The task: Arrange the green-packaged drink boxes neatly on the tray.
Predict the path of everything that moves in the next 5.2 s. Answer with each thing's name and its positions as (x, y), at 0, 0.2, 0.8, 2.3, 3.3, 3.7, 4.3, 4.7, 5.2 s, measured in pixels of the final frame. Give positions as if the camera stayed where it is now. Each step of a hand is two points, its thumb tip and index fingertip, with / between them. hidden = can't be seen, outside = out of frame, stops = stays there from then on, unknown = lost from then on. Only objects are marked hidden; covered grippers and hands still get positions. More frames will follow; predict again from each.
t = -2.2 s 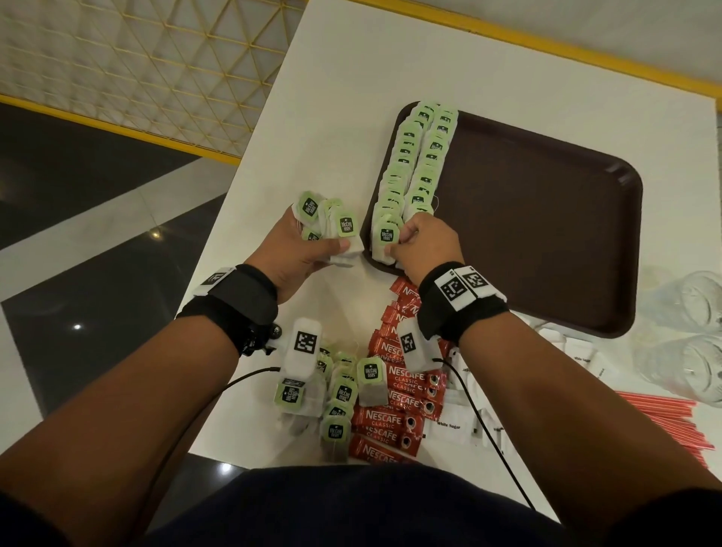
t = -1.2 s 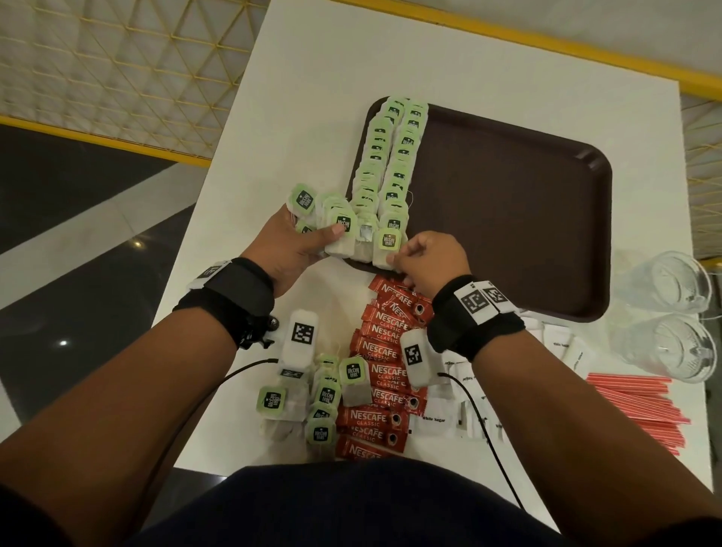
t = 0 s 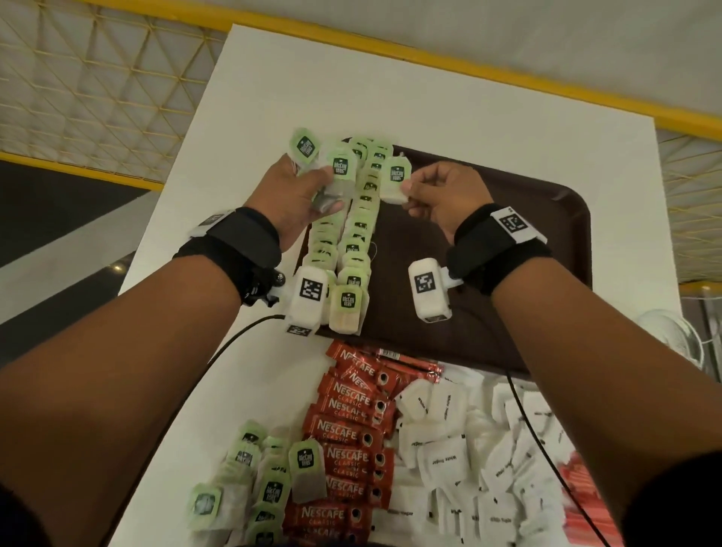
bunch of green tea bags: (322, 167) (318, 160) (340, 159) (346, 164) (352, 181) (344, 188) (355, 203) (351, 204) (342, 206)
green-tagged tea bag: (395, 179) (408, 169) hidden hidden hidden hidden hidden hidden hidden
green-tagged tea bag: (340, 171) (334, 165) (363, 167) hidden hidden hidden hidden hidden hidden
green-tagged tea bag: hidden hidden hidden hidden (384, 175) (401, 189) hidden hidden hidden
green-tagged tea bag: hidden hidden hidden hidden (353, 176) (344, 176) (372, 189) (370, 192) (399, 195)
left hand: (334, 175)/(333, 162) (326, 169)/(323, 161) (354, 167)/(355, 154) (357, 156)/(361, 164) (369, 180)/(369, 190) (345, 179)/(351, 187) (372, 186)/(368, 196) (368, 188)/(360, 196) (346, 211)/(352, 194)
right hand: (401, 187)/(408, 185) (416, 176)/(418, 175) (380, 152)/(388, 166) (406, 170)/(410, 172) (391, 181)/(395, 180) (408, 191)/(413, 195) (381, 194)/(377, 192) (381, 194)/(382, 188) (410, 186)/(411, 190)

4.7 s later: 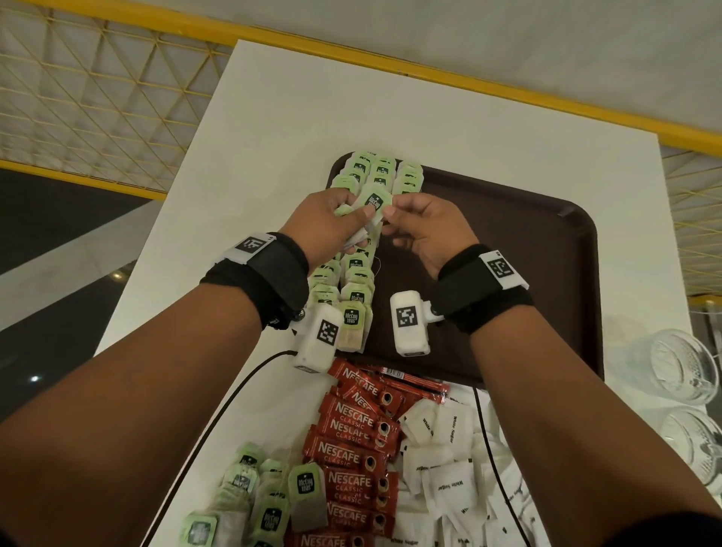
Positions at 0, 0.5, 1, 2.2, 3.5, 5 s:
green-tagged tea bag: (373, 208) (403, 210) hidden hidden hidden hidden
green-tagged tea bag: hidden hidden (358, 215) (397, 226) stops
bunch of green tea bags: (223, 504) (223, 504) (223, 504) (223, 504) (246, 470) (322, 256)
green-tagged tea bag: (307, 494) (307, 494) (307, 494) (307, 494) (302, 483) (404, 278)
left hand: (372, 204)/(364, 211) (349, 227)/(356, 210) (374, 216)/(359, 199) (305, 328)/(305, 322) (220, 537)/(229, 456) (327, 257)/(335, 245)
right hand: (385, 210)/(386, 203) (414, 201)/(415, 205) (387, 210)/(388, 216) (377, 292)/(391, 300) (292, 483)/(295, 468) (405, 280)/(403, 272)

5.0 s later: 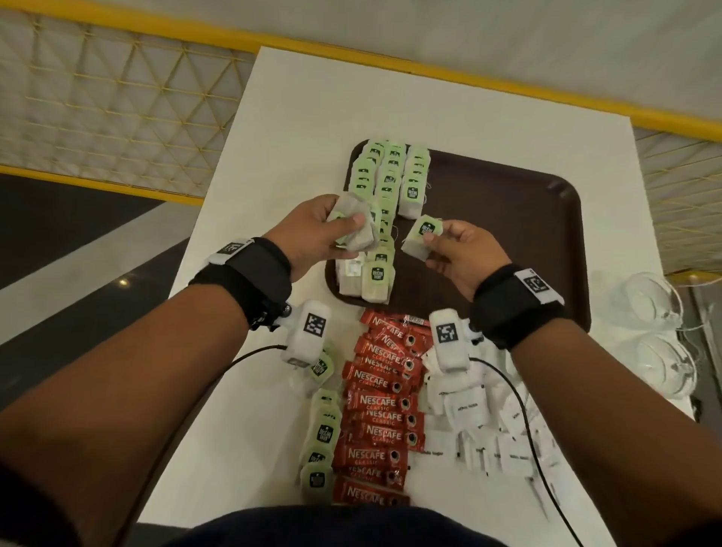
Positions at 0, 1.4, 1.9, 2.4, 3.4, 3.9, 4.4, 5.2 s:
bunch of green tea bags: (353, 222) (384, 200) (387, 195) (373, 204) (376, 202) (373, 202) (364, 204) (365, 205)
green-tagged tea bag: hidden hidden (400, 213) (426, 219) hidden hidden hidden hidden
green-tagged tea bag: hidden hidden hidden (386, 211) (394, 212) (407, 216) (409, 221) hidden
green-tagged tea bag: hidden hidden hidden hidden hidden (384, 207) (374, 209) (407, 234)
left hand: (362, 217)/(365, 211) (389, 203)/(388, 188) (402, 222)/(396, 193) (380, 218)/(381, 197) (393, 216)/(388, 199) (384, 211)/(383, 200) (375, 212)/(375, 200) (372, 215)/(378, 202)
right hand: (424, 238)/(422, 231) (404, 200)/(413, 201) (415, 212)/(420, 208) (427, 230)/(435, 229) (402, 215)/(407, 217) (413, 223)/(415, 224) (418, 220)/(417, 232) (416, 236)/(418, 237)

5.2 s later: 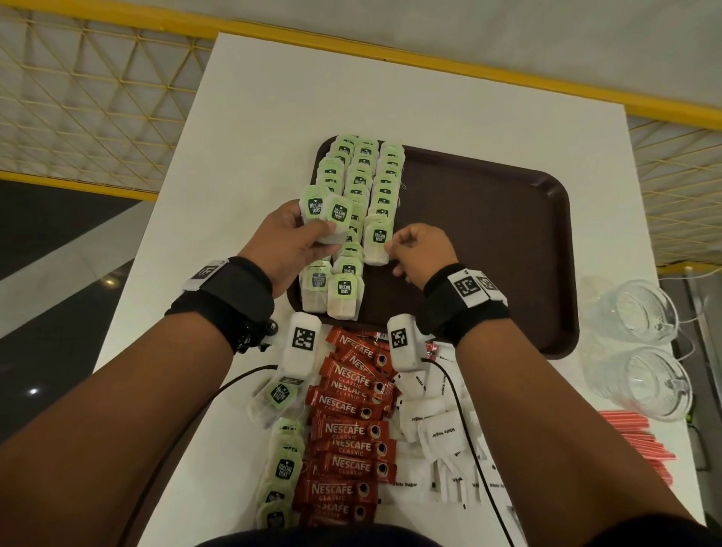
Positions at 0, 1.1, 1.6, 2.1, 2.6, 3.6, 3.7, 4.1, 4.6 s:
bunch of green tea bags: (326, 213) (319, 231) (322, 229) (329, 231) hidden hidden hidden hidden hidden
green-tagged tea bag: (337, 218) (378, 243) (376, 248) hidden hidden hidden hidden hidden hidden
green-tagged tea bag: hidden hidden (326, 230) (375, 255) (380, 252) (376, 246) stops
green-tagged tea bag: hidden hidden hidden (329, 228) (338, 240) (377, 272) (377, 272) (370, 268) (369, 267)
left hand: (333, 224)/(340, 209) (327, 234)/(335, 224) (330, 236)/(325, 227) (332, 234)/(337, 233) (347, 253)/(324, 252) (343, 305)/(303, 255) (345, 308)/(305, 256) stops
right hand: (387, 244)/(390, 244) (386, 249)/(390, 250) (385, 239)/(397, 242) (384, 255)/(385, 257) (381, 243)/(389, 251) (373, 271)/(392, 264) (371, 272)/(389, 266) (364, 258)/(384, 260) (371, 247)/(397, 240)

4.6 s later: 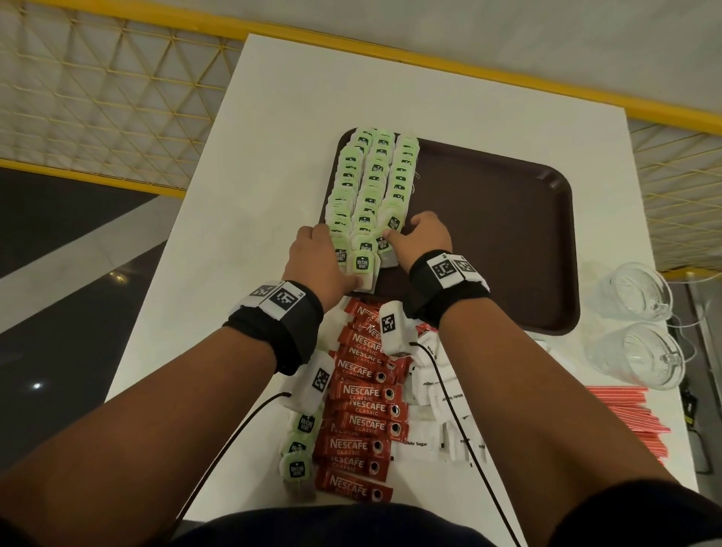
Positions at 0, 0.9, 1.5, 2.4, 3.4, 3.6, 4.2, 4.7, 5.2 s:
green-tagged tea bag: (385, 247) (386, 250) (393, 247) (389, 249) (392, 249) (392, 250) (391, 257) (403, 245) (415, 245)
left hand: (362, 281)/(329, 237) (365, 281)/(328, 229) (365, 280)/(328, 228) (366, 280)/(330, 229) (365, 280)/(329, 229) (366, 279)/(329, 227) (367, 280)/(329, 227) (380, 228)/(373, 221) (384, 226)/(383, 229)
right hand: (388, 228)/(412, 224) (398, 247)/(401, 256) (393, 240)/(403, 250) (398, 220)/(406, 222) (389, 248)/(400, 244) (392, 247)/(404, 241) (379, 256)/(401, 256) (395, 243)/(405, 241) (422, 244)/(418, 239)

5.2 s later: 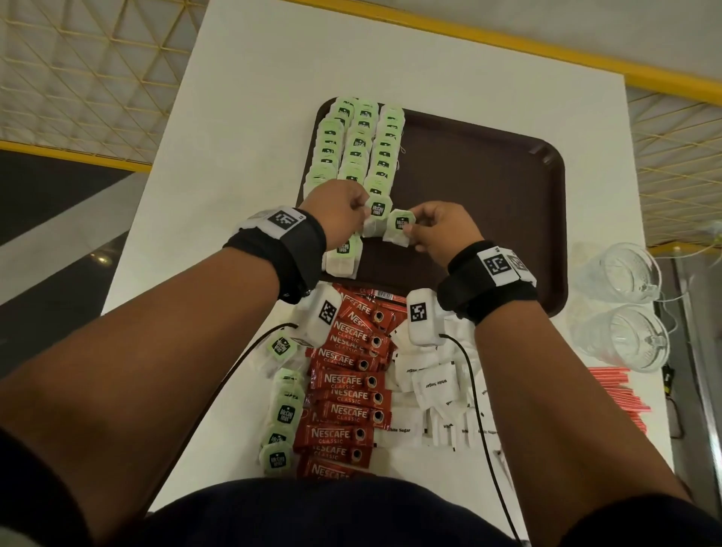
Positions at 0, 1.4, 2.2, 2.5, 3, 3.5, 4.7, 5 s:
green-tagged tea bag: (399, 227) (372, 245) (392, 228) (389, 221) (379, 235) (373, 245) (365, 254) (365, 254)
left hand: (365, 206)/(364, 210) (332, 224)/(334, 225) (359, 217)/(365, 215) (357, 226)/(363, 220) (355, 203)/(360, 212) (369, 242)/(365, 217) (267, 329)/(263, 308) (274, 357)/(264, 309)
right hand: (406, 226)/(402, 220) (366, 242)/(381, 238) (403, 225)/(405, 223) (399, 217)/(402, 217) (388, 233)/(391, 229) (377, 242)/(393, 231) (308, 358)/(316, 342) (272, 422)/(299, 364)

